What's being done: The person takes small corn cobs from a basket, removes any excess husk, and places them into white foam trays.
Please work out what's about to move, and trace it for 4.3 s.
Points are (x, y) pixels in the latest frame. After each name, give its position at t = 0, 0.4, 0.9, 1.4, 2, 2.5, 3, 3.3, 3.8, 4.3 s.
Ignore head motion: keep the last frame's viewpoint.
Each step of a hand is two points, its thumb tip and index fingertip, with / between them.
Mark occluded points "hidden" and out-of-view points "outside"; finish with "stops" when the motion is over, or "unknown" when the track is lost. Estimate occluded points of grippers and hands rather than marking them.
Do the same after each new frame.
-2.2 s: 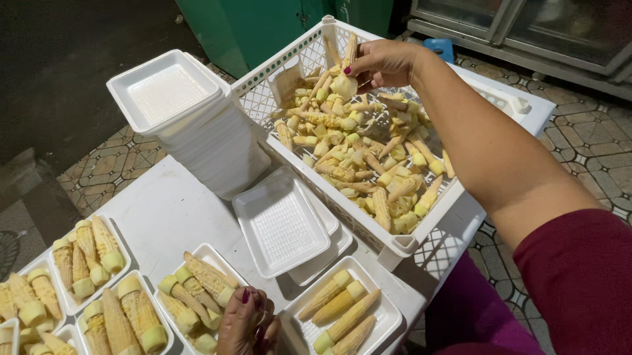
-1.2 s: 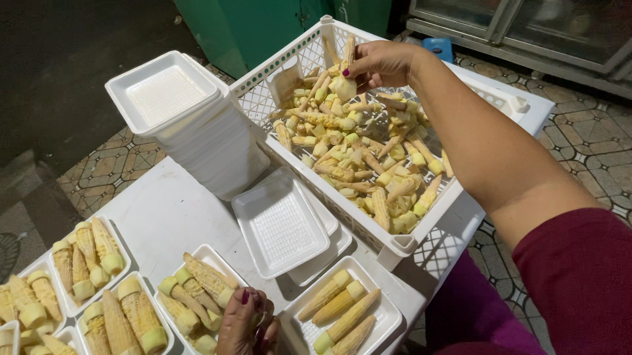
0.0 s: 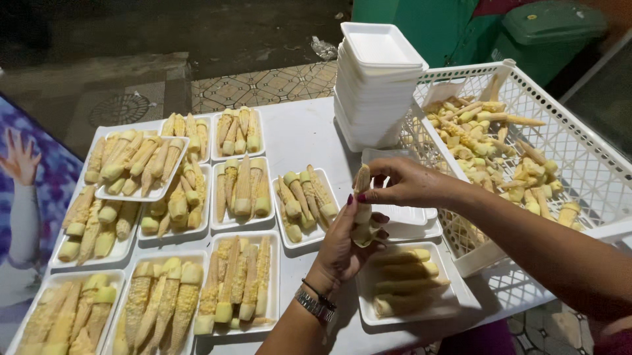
pale baby corn cob with thick base: (362, 195) (365, 194) (369, 185) (371, 189) (438, 199) (407, 249) (398, 258) (397, 250) (392, 242) (391, 243)
pale corn husk piece: (362, 235) (354, 236) (350, 226) (345, 232) (340, 224) (352, 231) (354, 242) (355, 248) (352, 245) hidden
left hand: (352, 196)/(370, 204) (342, 198)/(367, 210) (328, 197)/(353, 195) (336, 203)/(349, 199) (341, 202)/(344, 209) (381, 228)/(373, 229) (386, 271)/(385, 250) (381, 262)/(380, 244) (376, 257)/(375, 244) (376, 256)/(375, 245)
right hand: (358, 200)/(355, 185) (369, 194)/(354, 182) (379, 189)/(361, 176) (385, 191)/(366, 175) (451, 212)/(441, 193) (418, 262)/(416, 241) (407, 269)/(403, 252) (420, 267)/(414, 243) (417, 270)/(412, 252) (421, 270)/(418, 258)

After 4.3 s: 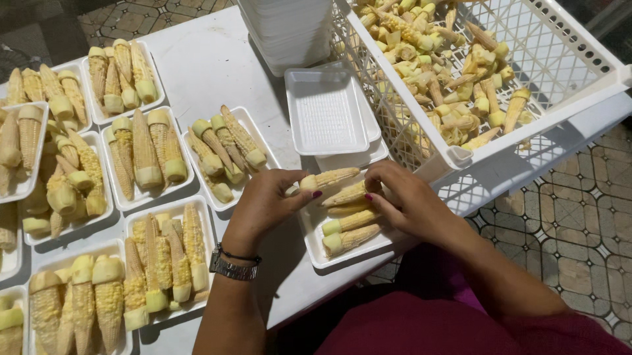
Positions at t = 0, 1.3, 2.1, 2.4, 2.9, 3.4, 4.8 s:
pale baby corn cob with thick base: (329, 178) (339, 194) stops
pale corn husk piece: hidden (303, 197) (299, 194) (300, 194) (288, 184) (286, 185) hidden
slender baby corn cob: (345, 194) (346, 206) (342, 213) (340, 212) (349, 203) (349, 206) (357, 207)
left hand: (318, 194)/(317, 181) (316, 209)/(323, 183) (303, 204)/(316, 181) (304, 202)/(315, 182) (294, 191)/(303, 176) (292, 188)/(302, 179) (333, 201)/(330, 179)
right hand: (370, 197)/(366, 185) (375, 209)/(378, 203) (368, 219)/(364, 203) (367, 220)/(362, 205) (364, 226)/(373, 212) (373, 212)/(376, 199) (404, 213)/(389, 187)

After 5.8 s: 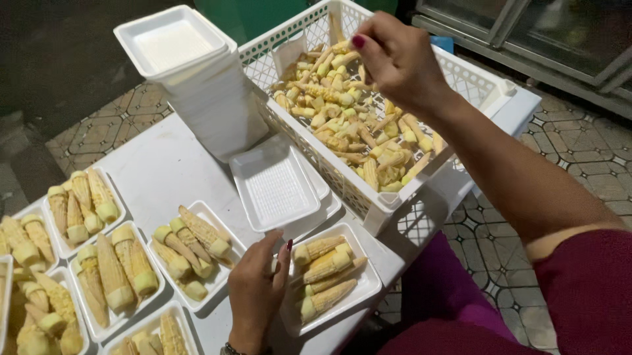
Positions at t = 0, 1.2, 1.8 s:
short pale baby corn piece: hidden (269, 63) (284, 244)
left hand: (287, 249)/(282, 233) (268, 247)/(269, 237) (287, 245)/(286, 239)
right hand: (360, 52)/(355, 49) (281, 73)/(277, 59) (302, 254)/(292, 238)

